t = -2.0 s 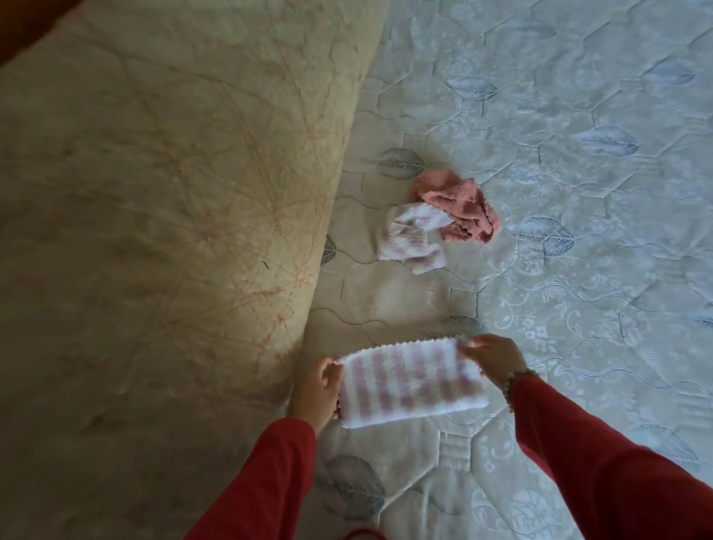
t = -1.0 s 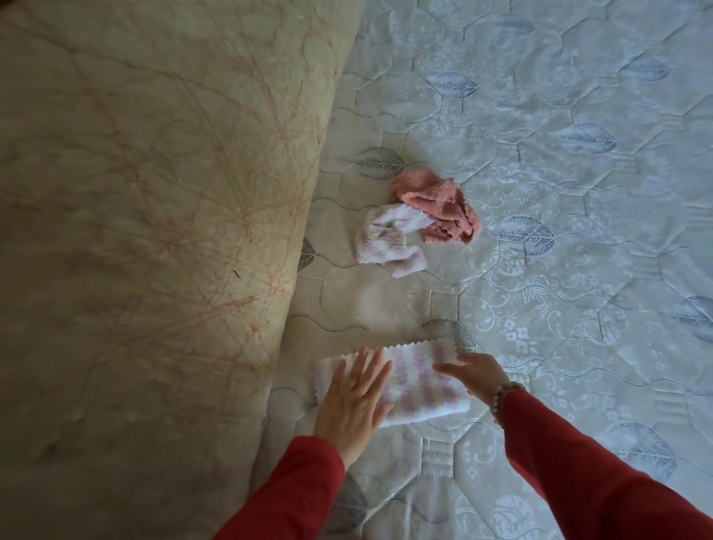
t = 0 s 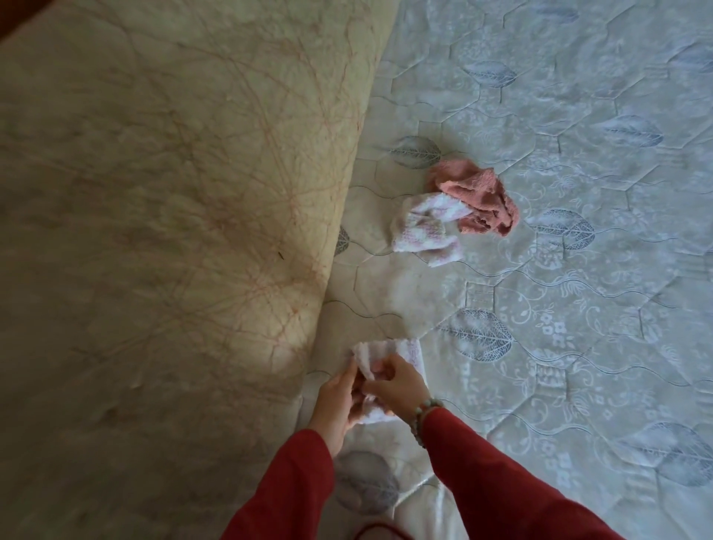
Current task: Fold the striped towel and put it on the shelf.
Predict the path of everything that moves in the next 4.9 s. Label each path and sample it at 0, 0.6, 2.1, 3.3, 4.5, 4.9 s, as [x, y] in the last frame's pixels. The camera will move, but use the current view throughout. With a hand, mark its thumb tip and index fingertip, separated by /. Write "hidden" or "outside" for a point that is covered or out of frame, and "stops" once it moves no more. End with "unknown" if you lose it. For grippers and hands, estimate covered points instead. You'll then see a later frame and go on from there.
left hand: [357, 357]/[378, 371] [379, 404]/[369, 362] unknown
right hand: [362, 388]/[371, 376] [398, 378]/[396, 346] unknown

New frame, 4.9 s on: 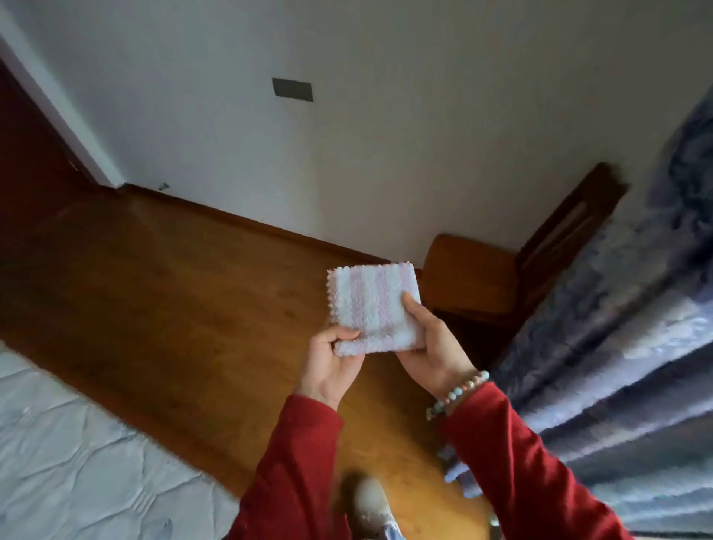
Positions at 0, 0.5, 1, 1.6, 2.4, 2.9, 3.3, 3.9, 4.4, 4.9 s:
pink and white striped towel: [375, 308] [257, 224] [212, 174] [123, 133] [28, 105] outside outside outside outside outside
left hand: [363, 336]/[365, 302] [254, 239]/[250, 223] [205, 178]/[203, 175] [111, 139]/[118, 140] [15, 105]/[20, 107] outside outside outside outside outside
right hand: [402, 297]/[382, 301] [270, 205]/[256, 212] [220, 157]/[212, 168] [128, 114]/[123, 124] [34, 89]/[27, 99] outside outside outside outside outside

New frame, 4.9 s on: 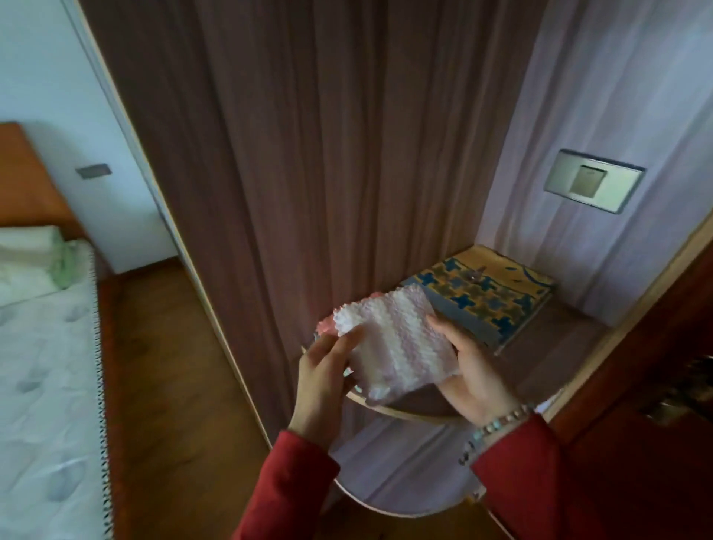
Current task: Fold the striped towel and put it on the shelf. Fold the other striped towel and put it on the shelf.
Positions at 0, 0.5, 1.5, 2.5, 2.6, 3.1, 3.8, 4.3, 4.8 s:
pink and white striped towel: [397, 343] [378, 329] [369, 331] hidden hidden hidden hidden hidden hidden
left hand: [360, 334]/[365, 336] [356, 323]/[352, 326] [381, 331]/[344, 312] unknown
right hand: [425, 320]/[410, 309] [397, 307]/[391, 290] [374, 325]/[367, 322] unknown

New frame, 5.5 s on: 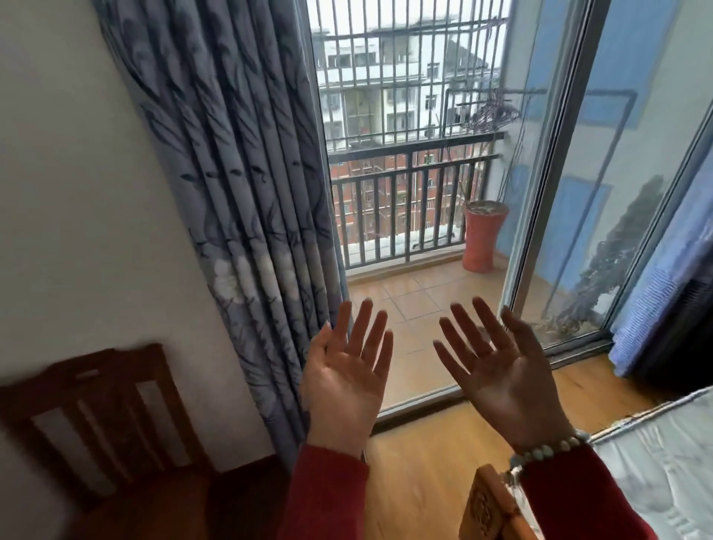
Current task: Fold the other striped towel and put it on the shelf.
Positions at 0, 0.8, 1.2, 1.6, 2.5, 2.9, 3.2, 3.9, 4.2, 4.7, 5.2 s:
left hand: [337, 325]/[357, 305] [432, 193]/[444, 186] [487, 183]/[498, 179] [542, 159]/[555, 155] outside outside outside outside outside outside outside
right hand: [499, 313]/[472, 301] [530, 196]/[518, 192] [569, 188]/[560, 184] [624, 164]/[617, 161] outside outside outside outside outside outside outside

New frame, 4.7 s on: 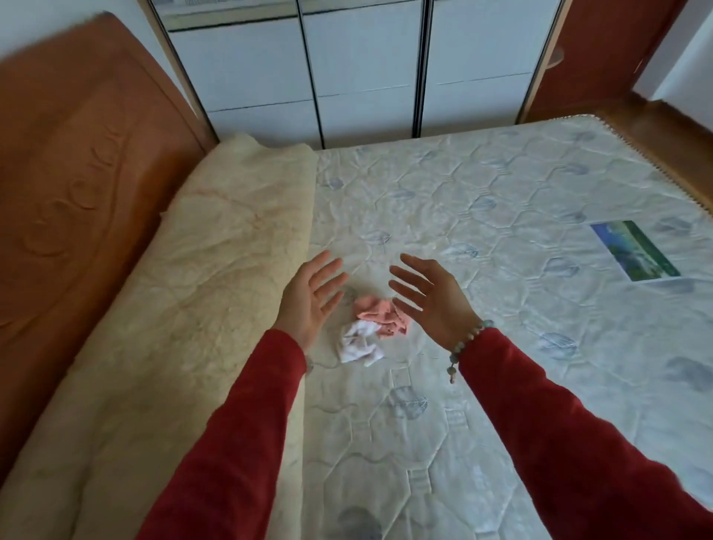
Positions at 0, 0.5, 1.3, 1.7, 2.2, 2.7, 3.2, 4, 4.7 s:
pink and white striped towel: [360, 343] [358, 341] [373, 363] [376, 356] [365, 335] [371, 416] [371, 410] [370, 406] [349, 412]
left hand: [323, 261]/[336, 253] [355, 363]/[367, 358] [354, 369]/[352, 364] [337, 370]/[335, 373] [322, 339]/[321, 335] [338, 442]/[338, 441] [326, 408]/[324, 406] [373, 419]/[365, 392] [329, 416]/[339, 418]
right hand: [413, 262]/[397, 258] [371, 360]/[374, 357] [392, 349]/[387, 347] [404, 331]/[401, 330] [407, 324]/[403, 318] [415, 408]/[417, 412] [396, 373]/[404, 376] [388, 394]/[400, 399] [339, 427]/[341, 422]

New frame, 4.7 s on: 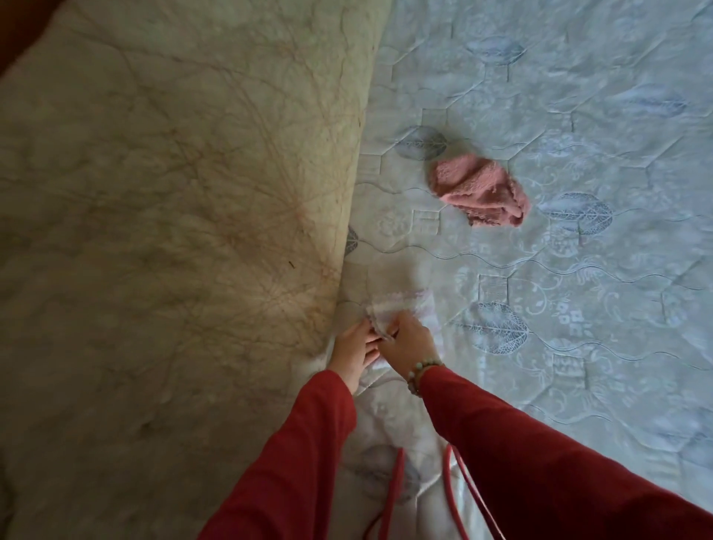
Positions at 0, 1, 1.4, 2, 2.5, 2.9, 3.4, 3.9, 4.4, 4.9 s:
pink and white striped towel: [401, 321] [397, 328] [408, 335] hidden hidden hidden hidden hidden hidden hidden
left hand: [372, 321]/[386, 325] [388, 334]/[366, 303] [406, 325]/[400, 329] unknown
right hand: [385, 340]/[390, 335] [417, 322]/[433, 289] [423, 325]/[423, 330] unknown

